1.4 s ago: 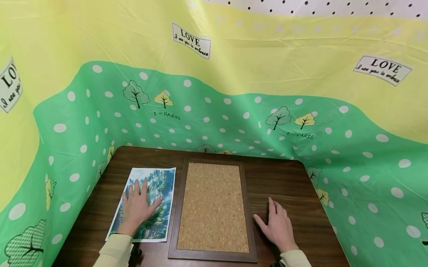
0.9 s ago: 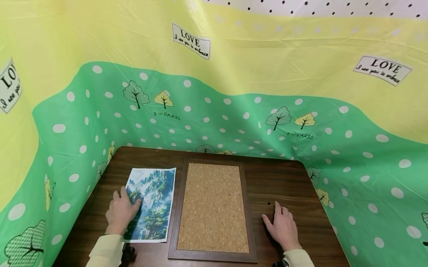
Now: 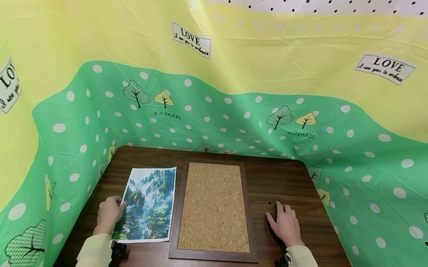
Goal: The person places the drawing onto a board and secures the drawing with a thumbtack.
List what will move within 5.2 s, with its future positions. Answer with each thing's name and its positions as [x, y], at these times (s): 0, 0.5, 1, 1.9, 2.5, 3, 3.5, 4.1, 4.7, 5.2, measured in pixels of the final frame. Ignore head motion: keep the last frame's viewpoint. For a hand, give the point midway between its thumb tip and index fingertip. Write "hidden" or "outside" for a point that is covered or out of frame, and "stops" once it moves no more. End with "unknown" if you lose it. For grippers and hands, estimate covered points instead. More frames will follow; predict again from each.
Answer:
landscape drawing on paper: [145, 203] [144, 201] [142, 193] [172, 197] [192, 201] [203, 204] [208, 203] [213, 205] stops
left hand: [128, 204] [123, 203] [122, 198] [154, 200] [174, 202] [186, 203] [192, 203] [196, 205] stops

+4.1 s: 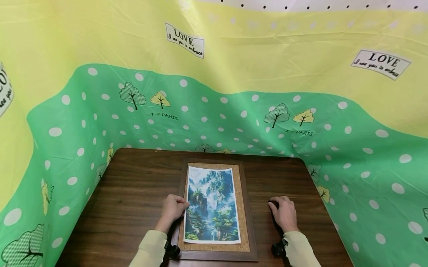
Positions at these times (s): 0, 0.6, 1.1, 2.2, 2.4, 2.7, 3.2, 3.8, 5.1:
small black thumbtack: [269, 201] [269, 201] [269, 201] [234, 179] [227, 177] [220, 175] [217, 172] [216, 171] [214, 171]
right hand: [277, 203] [277, 203] [277, 204] [241, 181] [234, 179] [226, 176] [223, 174] stops

